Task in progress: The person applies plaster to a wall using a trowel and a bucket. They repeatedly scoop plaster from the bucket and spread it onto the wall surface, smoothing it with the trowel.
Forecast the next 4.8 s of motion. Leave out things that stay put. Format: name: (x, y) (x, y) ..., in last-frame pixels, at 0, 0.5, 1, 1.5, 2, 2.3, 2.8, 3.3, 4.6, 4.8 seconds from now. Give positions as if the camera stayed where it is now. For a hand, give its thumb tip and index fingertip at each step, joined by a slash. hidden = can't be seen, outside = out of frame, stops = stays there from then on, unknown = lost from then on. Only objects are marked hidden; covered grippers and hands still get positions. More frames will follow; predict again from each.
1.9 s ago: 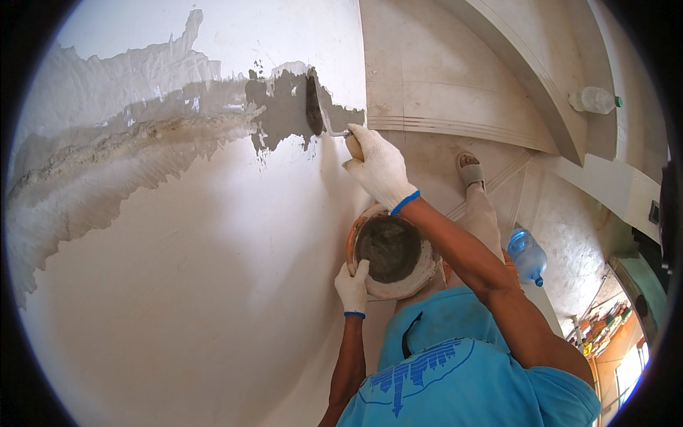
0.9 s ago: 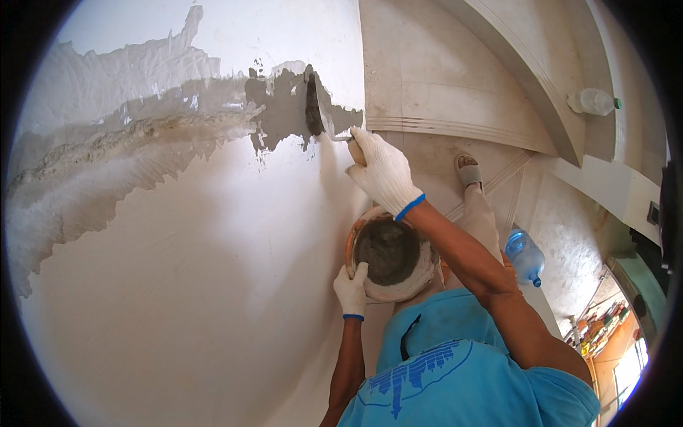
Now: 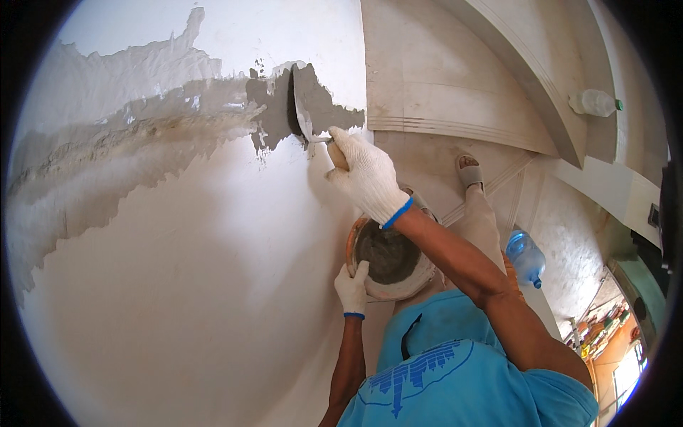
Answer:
metal trowel with wooden handle: (306, 124) (328, 117) (315, 118) (307, 137) (295, 152) (308, 136) (316, 148) (318, 158) (315, 139) (326, 123)
right hand: (334, 170)/(335, 132) (349, 156)/(354, 123) (341, 162)/(343, 125) (349, 187)/(347, 154) (334, 206)/(329, 159) (337, 185)/(339, 143) (351, 197)/(350, 169) (358, 208)/(357, 174) (341, 185)/(345, 148) (343, 164)/(347, 137)

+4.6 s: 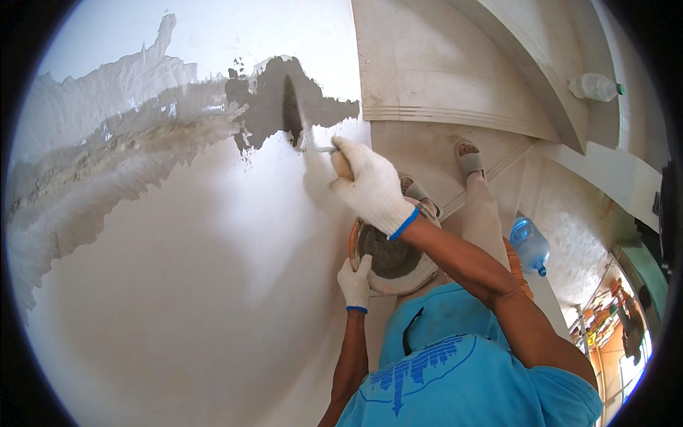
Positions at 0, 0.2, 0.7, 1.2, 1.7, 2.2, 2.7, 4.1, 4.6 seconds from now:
metal trowel with wooden handle: (306, 132) (318, 115) (317, 107) (307, 114) (295, 134) (293, 152) (315, 148) (283, 174) (282, 174)
right hand: (335, 178)/(338, 140) (337, 156)/(341, 128) (338, 146)/(341, 116) (337, 155)/(336, 120) (338, 181)/(329, 144) (338, 197)/(328, 156) (352, 192)/(348, 157) (328, 213)/(317, 173) (329, 214)/(314, 174)

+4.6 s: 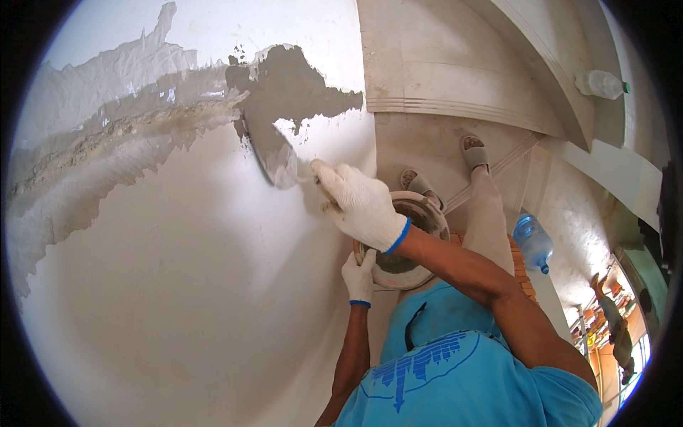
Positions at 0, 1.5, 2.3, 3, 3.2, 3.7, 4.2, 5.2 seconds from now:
metal trowel with wooden handle: (283, 164) (308, 174) (301, 174) (337, 133) (333, 135) (335, 152) (324, 157) (312, 160)
orange plaster bucket: (401, 240) (404, 241) (410, 235) (416, 231) (416, 236) (410, 240) stops
left hand: (372, 250)/(370, 252) (374, 250)/(373, 250) (376, 252)/(374, 247) (387, 243)/(386, 245) (387, 249)/(386, 251) (381, 252)/(380, 254) stops
right hand: (330, 205)/(316, 164) (346, 214)/(338, 179) (335, 217)/(327, 180) (357, 173)/(360, 143) (350, 173)/(353, 143) (354, 189)/(358, 159) (350, 197)/(352, 163) (343, 203)/(338, 167)

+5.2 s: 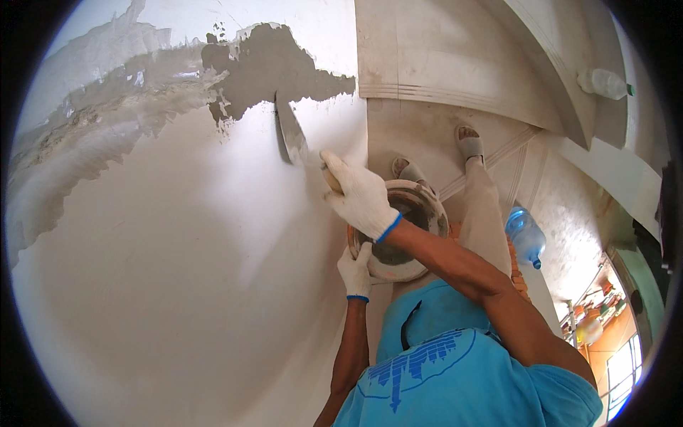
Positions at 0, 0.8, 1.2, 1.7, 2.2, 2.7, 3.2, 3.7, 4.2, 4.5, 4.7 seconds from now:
metal trowel with wooden handle: (298, 145) (301, 125) (296, 193) (463, 162) (488, 185) (451, 178) (425, 181) (444, 207) (464, 201) (463, 185) (444, 138)
orange plaster bucket: (398, 232) (400, 223) (403, 216) (413, 191) (435, 189) (446, 214) (444, 215) (444, 216) (410, 195) (403, 185) (397, 187)
left hand: (367, 242)/(366, 244) (369, 238)/(368, 237) (369, 234)/(368, 232) (376, 212)/(375, 212) (390, 210)/(382, 210) (416, 225)/(384, 204) (412, 214)/(382, 195) (410, 210)/(388, 210) (358, 211)/(357, 228) (351, 214)/(355, 222) (353, 213)/(355, 217)
right hand: (330, 191)/(326, 153) (329, 177)/(329, 135) (354, 231)/(334, 188) (521, 221)/(485, 179) (543, 182)/(528, 165) (504, 180)/(501, 175) (460, 175)/(455, 172) (476, 181)/(462, 174) (531, 210)/(503, 197) (523, 207)/(497, 197) (506, 187)/(476, 164)

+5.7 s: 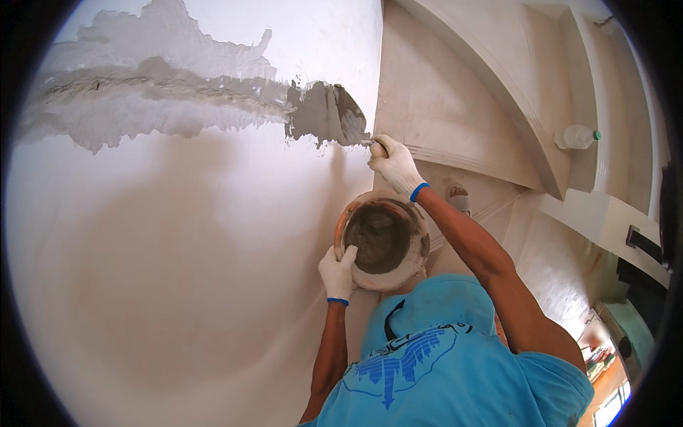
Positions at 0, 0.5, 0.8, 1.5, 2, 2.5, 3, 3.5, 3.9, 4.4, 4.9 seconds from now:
metal trowel with wooden handle: (351, 125) (345, 125) (337, 126) (339, 122) (329, 123) (312, 137) (327, 123) (319, 151) (310, 147) (310, 144) (305, 152)
right hand: (372, 162)/(373, 145) (367, 151)/(368, 135) (355, 154)/(355, 139) (353, 152)/(357, 132) (344, 157)/(349, 132) (331, 179)/(337, 159) (345, 159)/(349, 134) (350, 189)/(349, 160) (332, 186)/(335, 169) (336, 185)/(335, 164) (332, 193)/(329, 170)

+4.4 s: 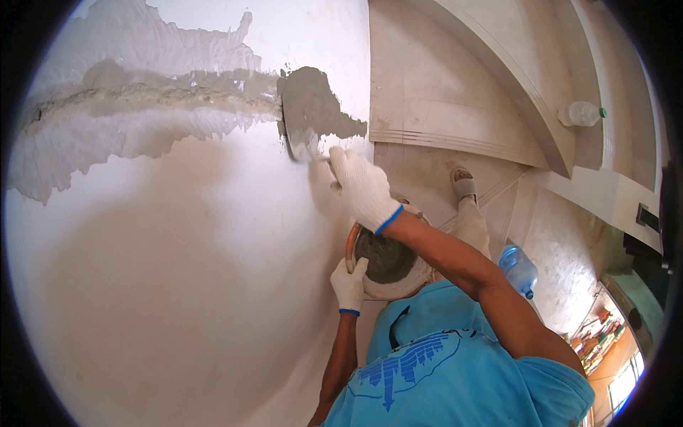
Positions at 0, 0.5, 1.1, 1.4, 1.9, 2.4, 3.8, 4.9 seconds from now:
metal trowel with wooden handle: (305, 142) (301, 152) (320, 144) (305, 152) (306, 149) (327, 149) (329, 161) (309, 181)
right hand: (340, 184)/(336, 161) (335, 193)/(330, 169) (349, 183)/(347, 157) (333, 195)/(332, 168) (333, 194)/(332, 163) (348, 193)/(351, 163) (350, 198)/(352, 173) (341, 215)/(339, 186)

